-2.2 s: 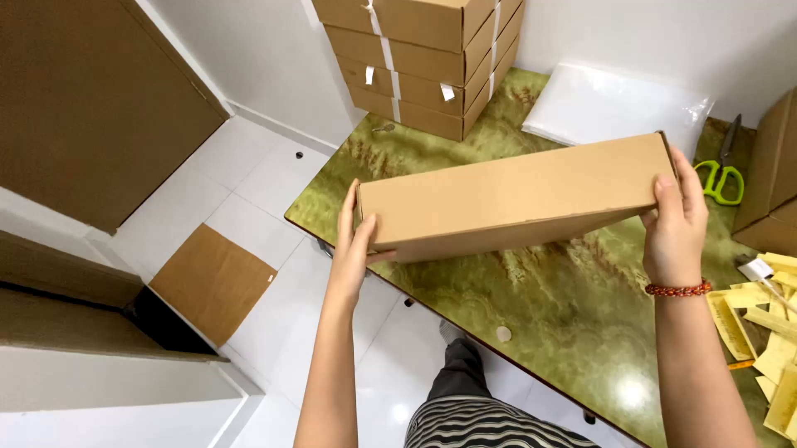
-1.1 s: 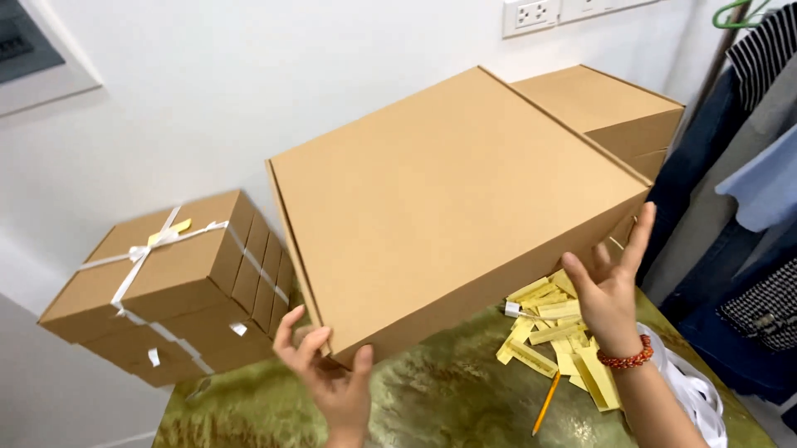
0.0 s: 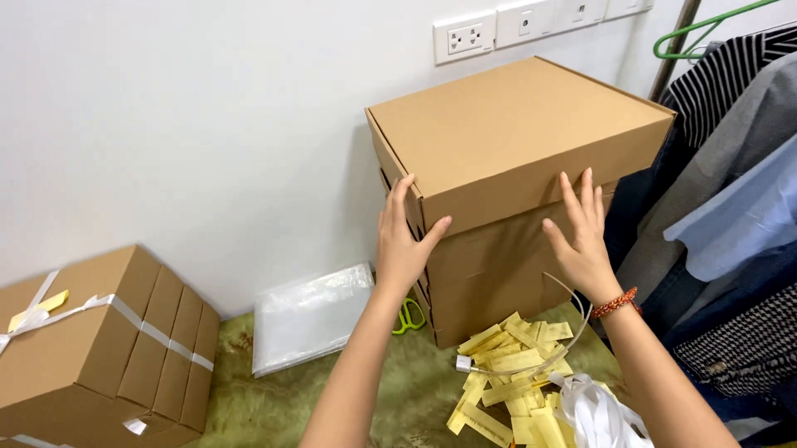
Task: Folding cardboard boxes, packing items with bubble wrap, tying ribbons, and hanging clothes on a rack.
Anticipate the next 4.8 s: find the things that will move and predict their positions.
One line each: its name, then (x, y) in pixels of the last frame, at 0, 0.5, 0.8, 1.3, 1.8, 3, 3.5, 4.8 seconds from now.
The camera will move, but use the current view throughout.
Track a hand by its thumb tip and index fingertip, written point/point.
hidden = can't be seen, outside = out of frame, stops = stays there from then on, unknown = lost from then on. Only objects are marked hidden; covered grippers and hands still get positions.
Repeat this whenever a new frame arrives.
plain brown cardboard box: (517, 139) (504, 127) (510, 139) hidden hidden hidden hidden hidden
brown cardboard gift box: (68, 333) (68, 333) (68, 333) (68, 333) (68, 333) (68, 333) (33, 333) outside
left hand: (449, 217)/(410, 173) (441, 194)/(393, 151) (437, 258)/(396, 226) (385, 444)/(360, 428) outside outside outside outside
right hand: (546, 221)/(561, 174) (512, 228)/(528, 184) (495, 274)/(517, 234) (462, 336)/(480, 295) outside/(352, 444) (84, 352)/(141, 359) (57, 362)/(86, 356) outside

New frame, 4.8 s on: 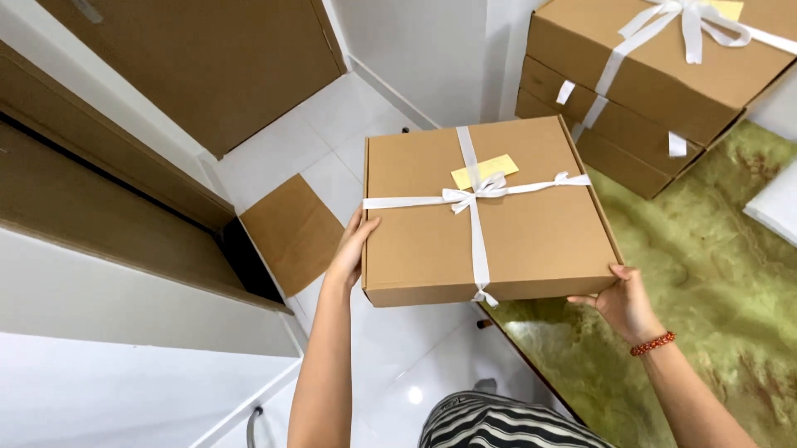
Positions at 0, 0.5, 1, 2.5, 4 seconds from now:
brown cardboard gift box: (486, 209) (582, 278) (602, 287) (610, 287) (610, 287)
yellow paper note: (484, 172) (484, 172) (484, 172) (732, 287) outside
left hand: (379, 219)/(370, 199) (479, 263)/(474, 241) (522, 252)/(501, 238) (633, 281)/(631, 248) outside
right hand: (611, 265)/(589, 253) (722, 380)/(709, 365) (755, 339)/(760, 334) (733, 296)/(739, 301) outside

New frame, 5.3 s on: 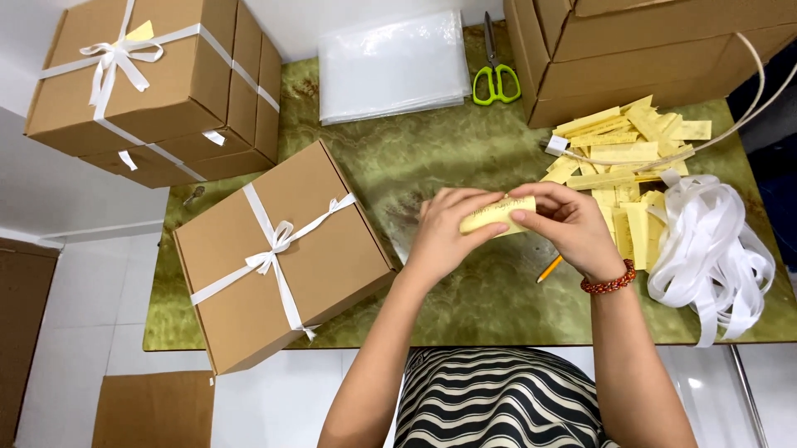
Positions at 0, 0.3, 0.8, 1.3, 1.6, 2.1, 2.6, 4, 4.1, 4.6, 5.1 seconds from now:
yellow paper note: (498, 215) (499, 221) (504, 225) (501, 231) (498, 231) (499, 234) (510, 247) (582, 272) (582, 270) (583, 268) (593, 289)
left hand: (503, 231)/(502, 195) (499, 226)/(500, 201) (496, 223)/(493, 207) (484, 226)/(483, 217) (479, 225)/(478, 217) (483, 224)/(485, 218) (495, 230)/(496, 229) (567, 248)/(558, 253) (563, 246)/(554, 253) (567, 231)/(558, 238) (595, 247)/(584, 252)
right hand: (512, 217)/(512, 190) (520, 215)/(523, 188) (515, 220)/(517, 201) (511, 223)/(513, 212) (517, 223)/(518, 212) (509, 227)/(509, 213) (508, 237)/(507, 228) (612, 280)/(613, 280) (614, 276)/(619, 279) (607, 277)/(608, 275) (589, 263)/(594, 269)

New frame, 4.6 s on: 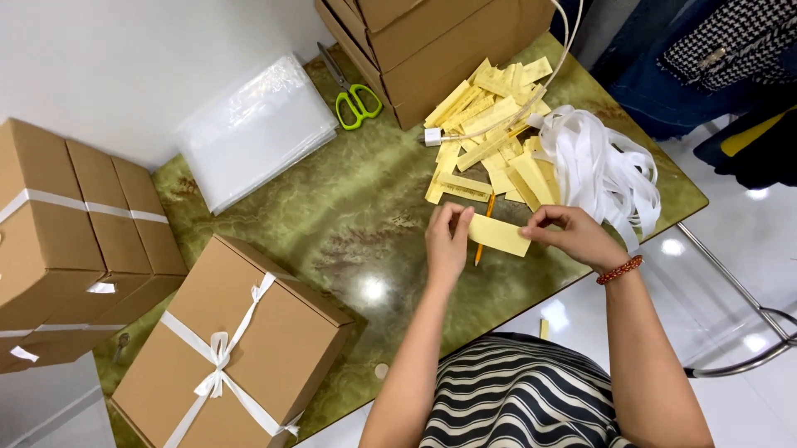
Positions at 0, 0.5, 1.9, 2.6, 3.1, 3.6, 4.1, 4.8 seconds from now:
yellow paper note: (499, 235) (516, 250) (503, 218) (442, 188) hidden hidden hidden hidden
white ribbon: (219, 370) (219, 370) (219, 370) (219, 370) (219, 370) (231, 369) (215, 383) (249, 362)
left hand: (470, 210)/(467, 219) (499, 214)/(493, 221) (465, 223)/(459, 237) (324, 292)/(340, 298) (226, 401)/(215, 397) (221, 394)/(228, 390) (187, 447)/(159, 447) (238, 388)/(242, 381)
right hand: (522, 234)/(523, 231) (503, 227)/(511, 231) (535, 220)/(534, 221) (438, 202)/(455, 174) (258, 359)/(264, 340) (250, 337)/(264, 332) (260, 339)/(265, 321) (253, 394)/(256, 384)

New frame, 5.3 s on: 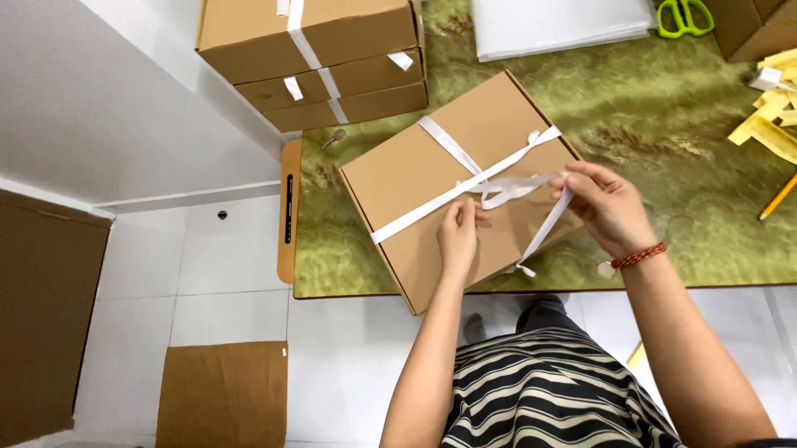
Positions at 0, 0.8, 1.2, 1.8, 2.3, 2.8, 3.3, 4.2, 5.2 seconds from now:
brown cardboard gift box: (466, 189) (466, 189) (466, 189) (466, 189) (466, 189) (466, 189) (473, 188) (490, 167) (549, 220)
white ribbon: (492, 189) (483, 179) (486, 180) (459, 187) (458, 192) (442, 202) (475, 182) (475, 182) (387, 160)
left hand: (469, 201)/(480, 207) (471, 203)/(479, 208) (467, 206)/(474, 207) (431, 176)/(433, 174) (380, 157)/(381, 154) (282, 179)/(272, 174) (393, 236)/(378, 236) (425, 221)/(370, 218) (375, 145)/(375, 142)
right hand: (566, 180)/(568, 164) (607, 143)/(646, 95) (501, 169)/(503, 169) (452, 180)/(454, 162) (480, 200)/(480, 181) (525, 200)/(526, 191) (558, 213)/(589, 184) (544, 197)/(541, 211) (654, 183)/(639, 185)

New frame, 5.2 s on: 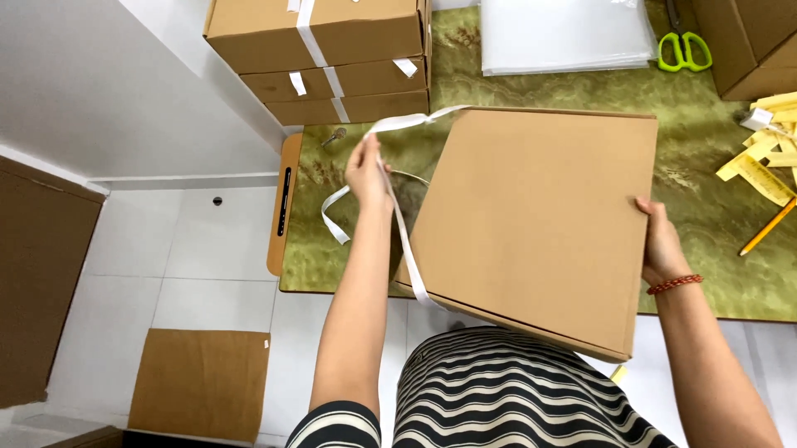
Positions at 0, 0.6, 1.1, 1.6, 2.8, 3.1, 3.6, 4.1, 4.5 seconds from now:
brown cardboard gift box: (536, 227) (592, 157) (581, 134) (560, 125) (545, 248) stops
white ribbon: (377, 143) (336, 188) (399, 187) (416, 209) outside outside outside outside outside
left hand: (372, 137)/(373, 135) (259, 191)/(270, 191) (423, 173)/(428, 172) (444, 230)/(437, 242) (503, 390)/(509, 386) (575, 427)/(582, 410) outside outside outside
right hand: (640, 200)/(625, 201) (681, 174)/(674, 194) (646, 168)/(633, 181) (624, 174)/(621, 203) (685, 342)/(679, 340) (741, 394)/(749, 388) outside outside/(780, 444) outside

